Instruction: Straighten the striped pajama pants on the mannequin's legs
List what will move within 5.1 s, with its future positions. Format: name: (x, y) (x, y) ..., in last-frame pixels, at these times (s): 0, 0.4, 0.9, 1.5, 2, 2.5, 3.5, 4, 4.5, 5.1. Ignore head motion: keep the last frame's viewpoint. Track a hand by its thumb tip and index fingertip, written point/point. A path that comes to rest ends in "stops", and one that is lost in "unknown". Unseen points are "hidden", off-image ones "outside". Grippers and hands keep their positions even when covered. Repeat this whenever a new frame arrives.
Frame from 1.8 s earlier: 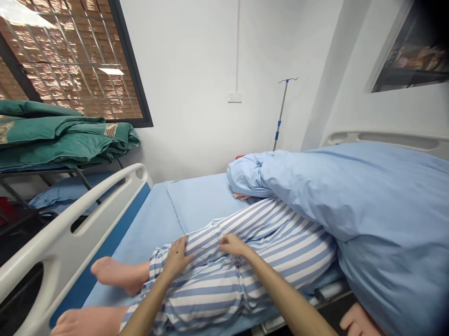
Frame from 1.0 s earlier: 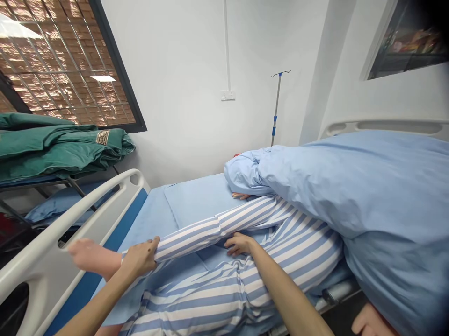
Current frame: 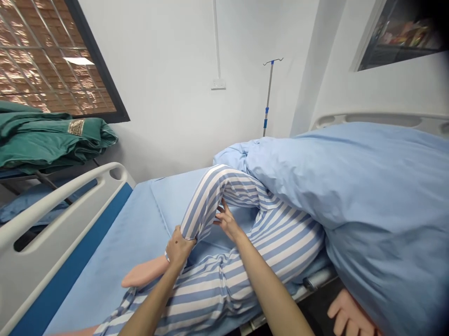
mannequin leg in striped pajamas: (219, 179) (214, 188) (212, 226) (210, 216) (215, 183) (219, 176) (210, 201) (210, 228) (214, 224) (214, 186)
left hand: (194, 237)/(184, 230) (176, 251)/(170, 238) (139, 282)/(147, 261) (143, 273)/(148, 254) (182, 244)/(176, 234) (195, 238)/(185, 228) (155, 265)/(156, 245) (136, 278)/(147, 259) (137, 279)/(146, 256) (167, 244)/(167, 228)
right hand: (219, 216)/(221, 199) (225, 212)/(224, 203) (226, 222)/(225, 222) (232, 216)/(227, 218) (246, 204)/(235, 200) (249, 203)/(241, 196) (238, 208)/(234, 207) (229, 220)/(229, 222) (232, 215)/(228, 218) (241, 194)/(233, 192)

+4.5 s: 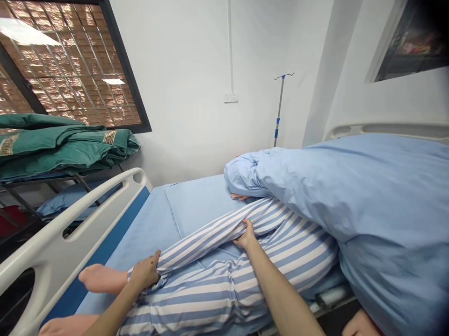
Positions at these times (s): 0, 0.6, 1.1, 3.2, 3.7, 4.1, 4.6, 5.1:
mannequin leg in striped pajamas: (223, 229) (227, 191) (233, 176) (202, 240) stops
left hand: (152, 274)/(160, 254) (180, 243)/(180, 229) (203, 233)/(198, 225) (141, 333)/(161, 291) outside/(145, 311) (162, 334)/(175, 291) outside/(160, 300) (120, 325)/(147, 291)
right hand: (241, 221)/(237, 224) (250, 201)/(243, 199) (257, 187)/(247, 184) (237, 243)/(235, 240) outside unknown

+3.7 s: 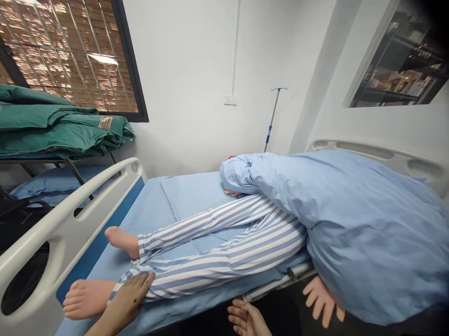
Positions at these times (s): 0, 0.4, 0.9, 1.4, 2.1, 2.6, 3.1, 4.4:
mannequin leg in striped pajamas: (226, 260) (227, 261) (225, 261) (227, 257) (232, 250) (245, 224) (257, 211) (249, 228)
left hand: (133, 305)/(154, 278) (171, 293)/(180, 262) (149, 298)/(166, 270) (140, 284)/(159, 260) (141, 285)/(160, 259) (169, 274)/(176, 249) (199, 269)/(199, 247) (163, 281)/(172, 254)

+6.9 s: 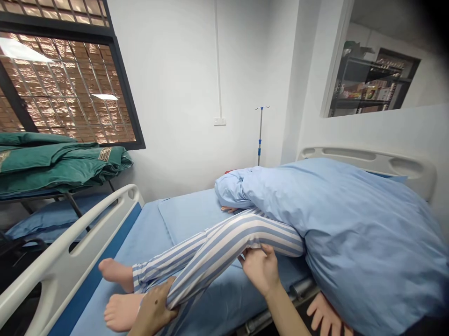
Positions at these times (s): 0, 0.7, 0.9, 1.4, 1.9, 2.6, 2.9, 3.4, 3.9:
mannequin leg in striped pajamas: (247, 229) (253, 222) (253, 223) (246, 244) (234, 270) (231, 276) (229, 269) (259, 225) (260, 223)
left hand: (172, 306)/(179, 280) (202, 298)/(203, 278) (191, 299)/(194, 277) unknown
right hand: (263, 245)/(256, 238) (261, 236)/(255, 228) (260, 238)/(254, 231) (252, 257)/(247, 252) (243, 281)/(239, 276) (239, 290)/(237, 283) (248, 278)/(244, 271) (268, 243)/(264, 233) (263, 240)/(259, 229)

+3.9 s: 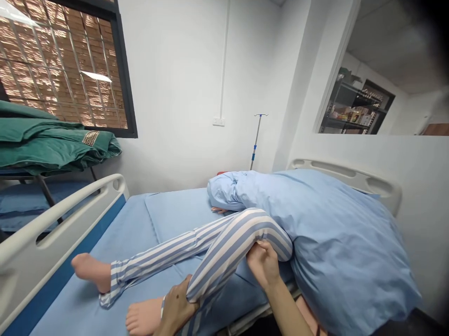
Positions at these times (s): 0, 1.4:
mannequin leg in striped pajamas: (254, 225) (222, 286)
left hand: (190, 301)/(193, 277) outside/(117, 325)
right hand: (258, 242)/(254, 231) (237, 293)/(226, 289)

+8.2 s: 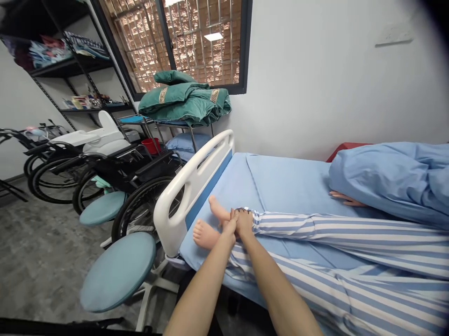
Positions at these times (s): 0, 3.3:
right hand: (233, 212)/(235, 215) (219, 244)/(222, 242)

